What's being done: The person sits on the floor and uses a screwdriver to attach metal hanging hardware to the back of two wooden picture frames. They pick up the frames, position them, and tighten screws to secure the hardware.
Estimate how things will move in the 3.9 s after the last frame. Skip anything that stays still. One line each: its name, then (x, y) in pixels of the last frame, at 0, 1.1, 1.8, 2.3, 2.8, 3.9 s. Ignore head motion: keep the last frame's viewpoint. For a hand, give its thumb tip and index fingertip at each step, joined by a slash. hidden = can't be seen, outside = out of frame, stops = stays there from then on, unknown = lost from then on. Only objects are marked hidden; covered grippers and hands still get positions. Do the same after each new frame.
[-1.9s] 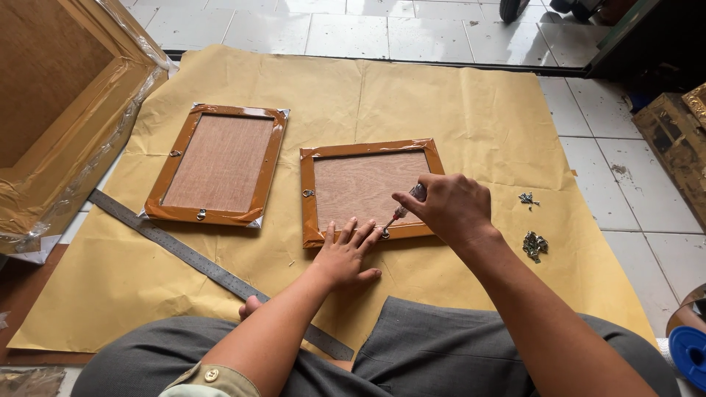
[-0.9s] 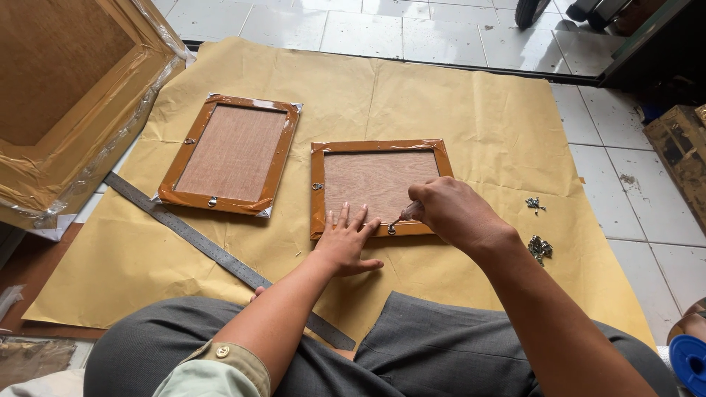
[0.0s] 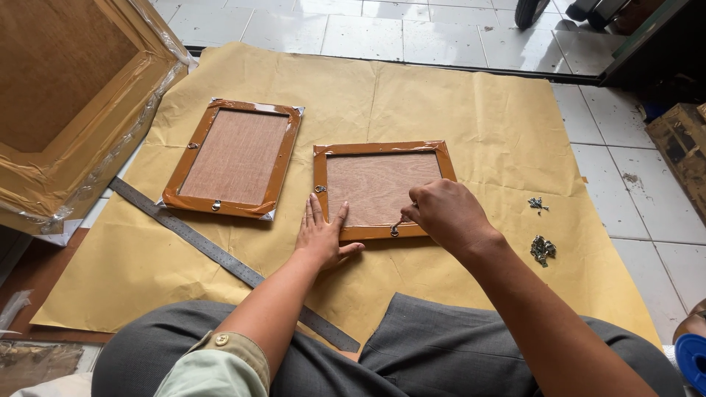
right hand: (405, 212)/(419, 210) (409, 219)/(406, 212) (410, 205)/(429, 206) (412, 215)/(410, 203) (414, 195)/(436, 205) (418, 190)/(448, 197)

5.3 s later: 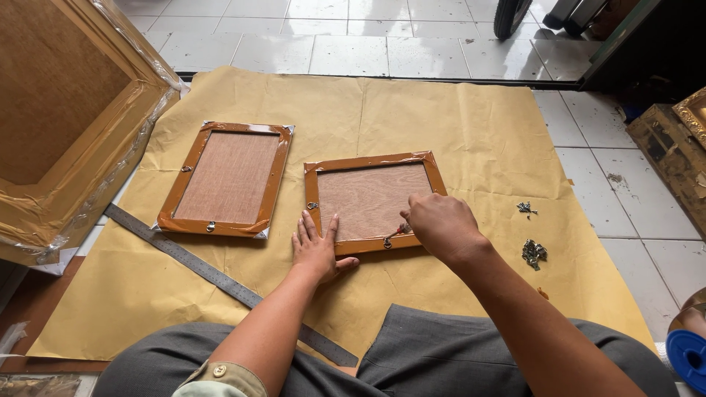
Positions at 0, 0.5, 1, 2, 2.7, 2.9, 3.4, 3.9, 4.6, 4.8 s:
right hand: (404, 213)/(419, 215) (418, 221)/(386, 227) (397, 209)/(430, 226) (404, 206)/(433, 223) (411, 238)/(390, 175) (398, 200)/(431, 216) (401, 232)/(391, 248) (404, 207)/(426, 220) (407, 204)/(428, 201) (415, 223)/(411, 202)

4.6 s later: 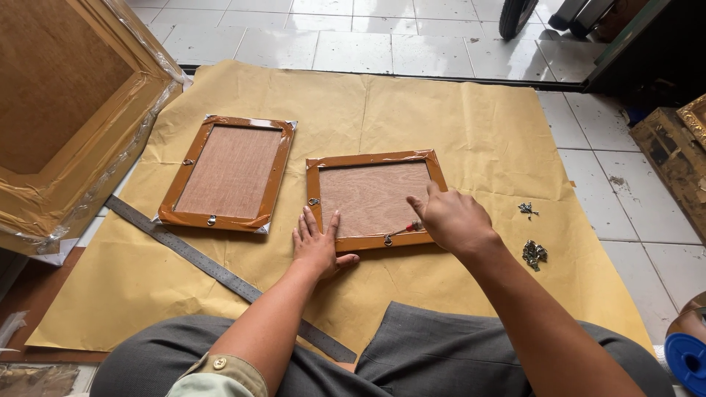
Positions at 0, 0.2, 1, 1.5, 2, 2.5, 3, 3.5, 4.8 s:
screwdriver with clear and red handle: (413, 227) (409, 228) (403, 233) (399, 299) stops
right hand: (410, 201)/(430, 198) (417, 220)/(413, 199) (420, 217)/(414, 216) (400, 250)/(399, 248) (387, 235)/(394, 237) (479, 144)/(482, 148) (561, 225)/(564, 228) (538, 213)/(543, 225) (403, 238)/(402, 235)

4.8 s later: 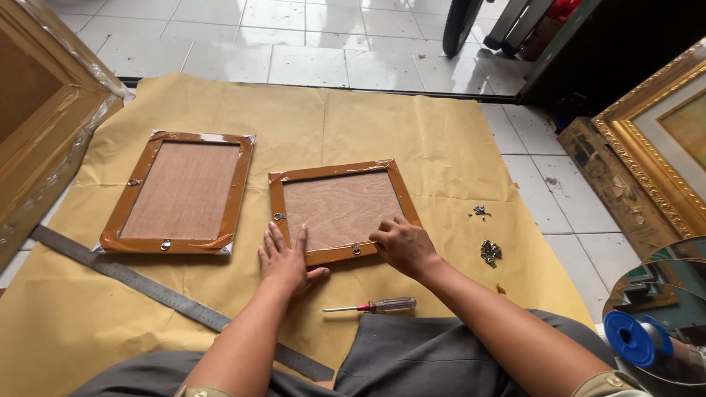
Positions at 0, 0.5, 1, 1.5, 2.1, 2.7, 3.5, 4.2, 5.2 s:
screwdriver with clear and red handle: (374, 307) (374, 307) (374, 307) (374, 307) (374, 307) (374, 307) (374, 307) (374, 307) (387, 211)
small wooden picture frame with brown tape: (342, 211) (344, 213) (346, 210) (346, 211) (349, 211) (347, 214) (351, 195) (353, 197) (347, 194)
metal D-ring hanger: (356, 250) (357, 253) (438, 253) (510, 253) (495, 252) hidden hidden hidden hidden
left hand: (327, 274)/(302, 226) (327, 275)/(301, 227) (328, 275)/(303, 228) (326, 273)/(304, 227) (332, 271)/(305, 225) (331, 274)/(306, 220) (380, 279)/(357, 233) (352, 295)/(330, 248) (366, 281)/(355, 249)
right hand: (378, 244)/(376, 240) (358, 256)/(364, 256) (409, 210)/(414, 213) (514, 250)/(515, 253) (497, 249)/(504, 257) (389, 263)/(403, 262) (400, 234)/(408, 217) (382, 291)/(390, 277) (392, 210)/(397, 200)

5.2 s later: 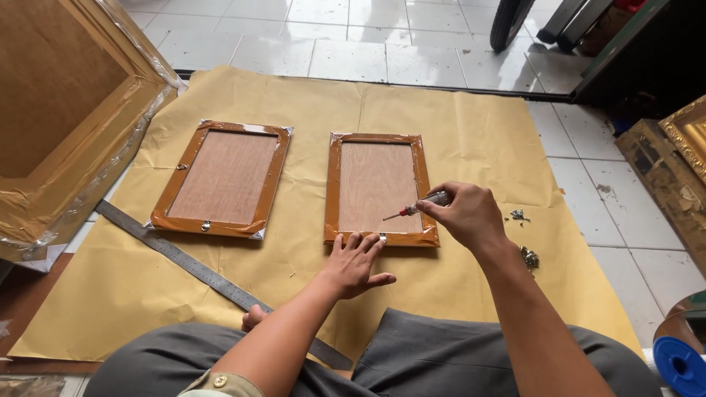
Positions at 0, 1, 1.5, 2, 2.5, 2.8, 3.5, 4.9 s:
screwdriver with clear and red handle: (417, 207) (399, 219) (389, 219) stops
left hand: (392, 276)/(382, 243) (389, 288)/(382, 243) (385, 299)/(381, 245) (382, 298)/(380, 246) (382, 299)/(380, 245) (384, 297)/(380, 244) (382, 295)/(380, 245) (382, 289)/(383, 244)
right hand: (422, 206)/(428, 196) (393, 191)/(429, 217) (391, 225)/(397, 215) (355, 198)/(392, 144) (386, 215)/(394, 208) (386, 208)/(379, 220) (381, 217)/(386, 214) (384, 216)/(378, 218)

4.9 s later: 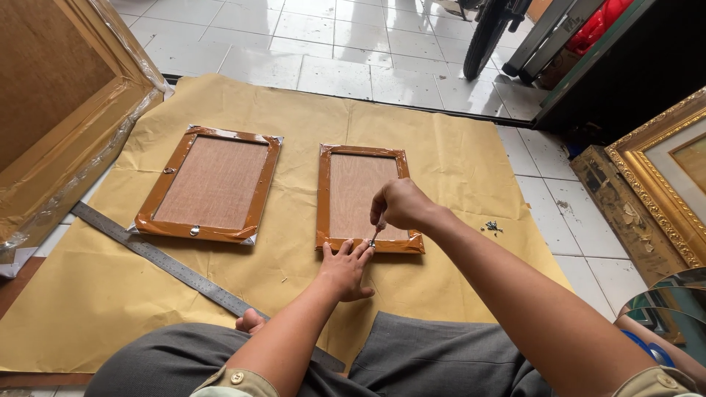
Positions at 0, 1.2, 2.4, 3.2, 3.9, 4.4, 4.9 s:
right hand: (377, 222)/(371, 223) (385, 227)/(372, 179) (369, 194)/(395, 178) (346, 234)/(361, 157) (370, 218)/(370, 227) (372, 205)/(390, 213) (374, 223)/(354, 196)

